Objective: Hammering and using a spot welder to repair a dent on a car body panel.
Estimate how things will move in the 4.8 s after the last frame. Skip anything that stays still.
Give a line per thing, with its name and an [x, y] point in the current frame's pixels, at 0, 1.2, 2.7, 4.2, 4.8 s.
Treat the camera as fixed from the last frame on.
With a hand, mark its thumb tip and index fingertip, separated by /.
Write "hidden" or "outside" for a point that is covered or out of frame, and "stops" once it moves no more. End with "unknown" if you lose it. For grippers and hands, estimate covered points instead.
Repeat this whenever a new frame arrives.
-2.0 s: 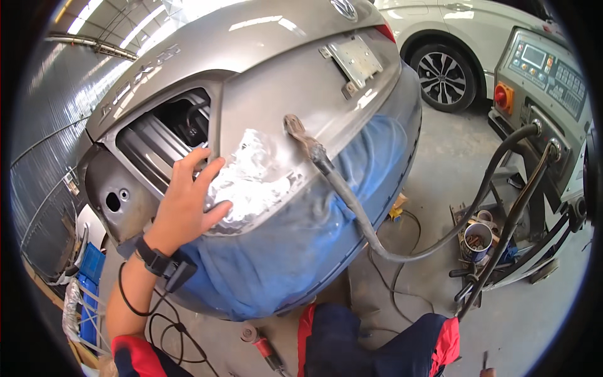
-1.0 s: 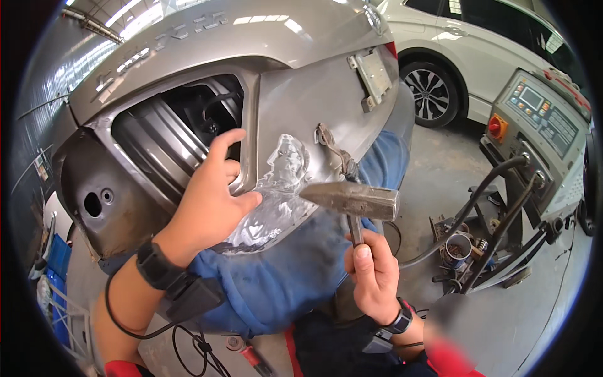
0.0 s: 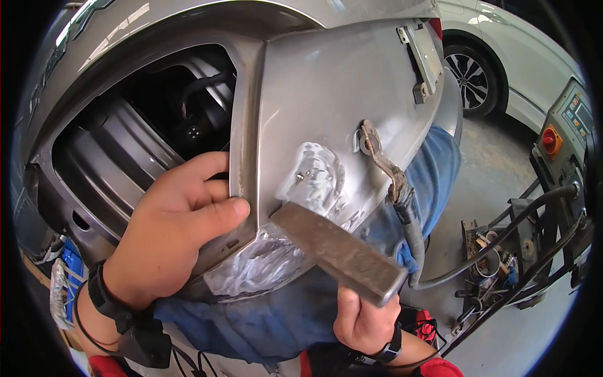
short square-headed cross-peen hammer: [347, 259] [350, 236] [396, 282] [362, 229] [435, 254]
left hand: [243, 205]/[256, 164] [242, 243]/[263, 157] [276, 293]/[293, 222] [252, 301]/[269, 276] [273, 297]/[296, 253]
right hand: [344, 288]/[341, 270] [341, 280]/[357, 255] [390, 317]/[400, 297] [354, 276]/[371, 249] [406, 309]/[416, 284]

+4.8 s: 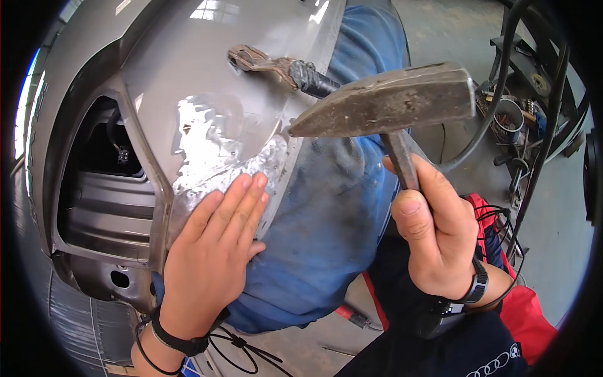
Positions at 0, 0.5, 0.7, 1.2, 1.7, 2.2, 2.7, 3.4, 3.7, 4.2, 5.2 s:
short square-headed cross-peen hammer: [391, 115] [388, 161] [384, 171] [359, 215] [328, 179] [339, 177] [332, 178] [311, 180] [316, 184] [361, 192] [434, 185]
left hand: [262, 250]/[258, 197] [266, 244]/[268, 183] [271, 235]/[272, 176] [265, 247]/[262, 193] [228, 271]/[230, 232] [227, 265]/[232, 234] [229, 267]/[235, 233] [228, 267]/[235, 231] [227, 266]/[233, 231] [252, 249]/[260, 207] [182, 276]/[165, 248]
right hand: [393, 200]/[395, 164] [407, 220]/[402, 189] [410, 232]/[395, 194] [368, 247]/[365, 232] [335, 233]/[336, 216] [330, 232]/[334, 215] [330, 229]/[338, 214] [325, 229]/[338, 214] [323, 231]/[336, 215] [369, 238]/[375, 224] [431, 198]/[435, 201]

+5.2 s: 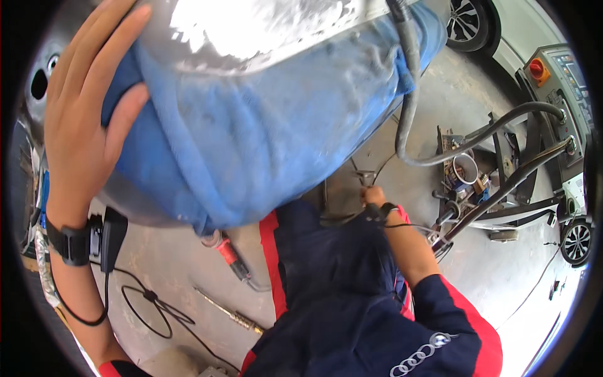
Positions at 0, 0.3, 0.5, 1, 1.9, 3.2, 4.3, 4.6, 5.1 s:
short square-headed cross-peen hammer: [367, 179] hidden hidden hidden [361, 164] stops
long curved chisel-tipped hammer: hidden hidden hidden hidden [402, 165] [335, 189] [335, 175] [340, 181] [365, 183]
left hand: [105, 89]/[127, 26] [125, 134]/[121, 69] [129, 146]/[121, 79] [144, 125]/[144, 63] [239, 138]/[259, 57] [223, 115]/[239, 36] [206, 122]/[237, 53] [212, 118]/[244, 47] [218, 100]/[260, 36]
right hand: [357, 189]/[359, 193] [339, 191]/[337, 182] [319, 196]/[316, 191] [350, 223]/[350, 219] [383, 243]/[364, 242] [318, 210]/[316, 202] [294, 207]/[306, 189] [299, 210]/[309, 196] [344, 212]/[336, 219]

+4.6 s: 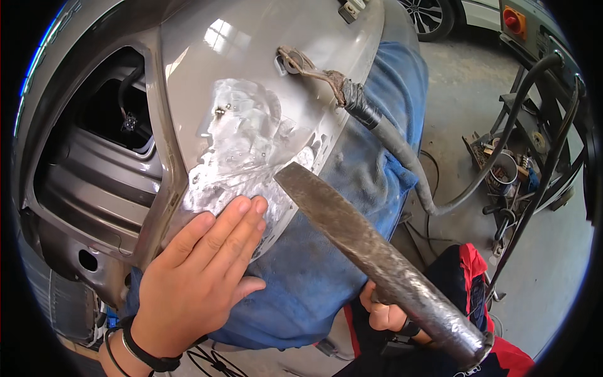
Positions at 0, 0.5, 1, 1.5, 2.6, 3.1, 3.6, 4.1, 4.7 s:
long curved chisel-tipped hammer: [384, 269] [408, 261] [428, 242] [394, 246] [393, 268] [412, 271] [407, 245] [386, 267] [385, 265]
left hand: [256, 286]/[254, 227] [255, 271]/[262, 210] [259, 270]/[266, 213] [258, 291]/[249, 225] [252, 302]/[244, 247] [247, 311]/[218, 244] [262, 291]/[233, 209] [235, 300]/[207, 235] [230, 306]/[214, 255]
right hand: [355, 304]/[361, 290] [393, 296]/[389, 300] [419, 291]/[404, 288] [389, 288]/[378, 292] [368, 306]/[370, 294] [398, 307]/[391, 300] [372, 301]/[373, 301] [346, 309]/[357, 288] [345, 307]/[357, 284]

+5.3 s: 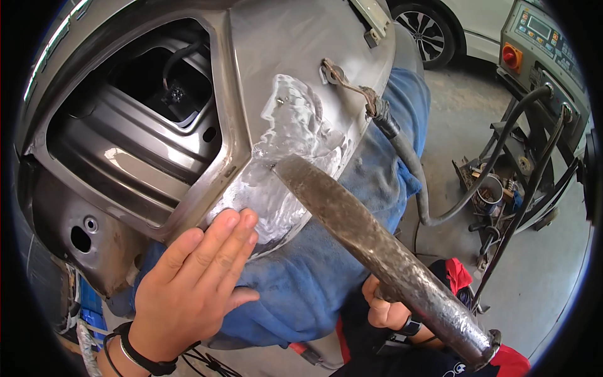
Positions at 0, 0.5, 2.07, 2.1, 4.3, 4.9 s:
long curved chisel-tipped hammer: [388, 262] [396, 253] [424, 242] [424, 242] [409, 197] [403, 194]
right hand: [355, 301]/[366, 280] [350, 301]/[363, 279] [422, 283]/[406, 291] [420, 285]/[404, 290] [395, 271]/[385, 274] [388, 271]/[384, 268]

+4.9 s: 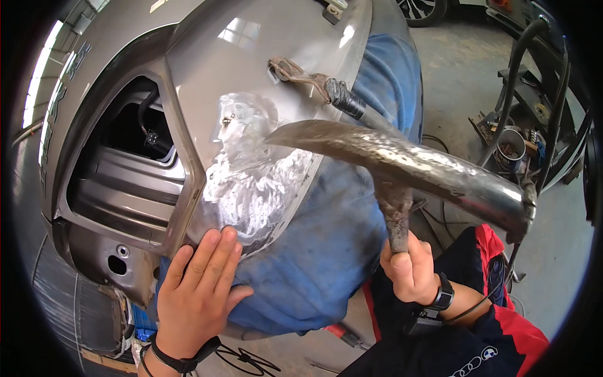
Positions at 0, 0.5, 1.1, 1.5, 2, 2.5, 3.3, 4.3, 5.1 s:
long curved chisel-tipped hammer: [398, 172] [484, 161] [479, 189] [460, 198] [441, 192] [465, 141] [361, 70] [425, 112] [461, 234]
left hand: [244, 290]/[232, 247] [277, 273]/[254, 205] [290, 242]/[277, 167] [309, 209]/[288, 127] [281, 220]/[237, 124] [286, 225]/[236, 129] [276, 268]/[221, 178] [263, 284]/[239, 223] [248, 307]/[208, 256]
right hand: [387, 258]/[388, 253] [456, 262]/[434, 261] [473, 260]/[448, 263] [460, 269]/[442, 277] [443, 271]/[426, 276] [456, 250]/[434, 250] [392, 205]/[385, 221] [428, 242]/[410, 253] [436, 327]/[425, 318]

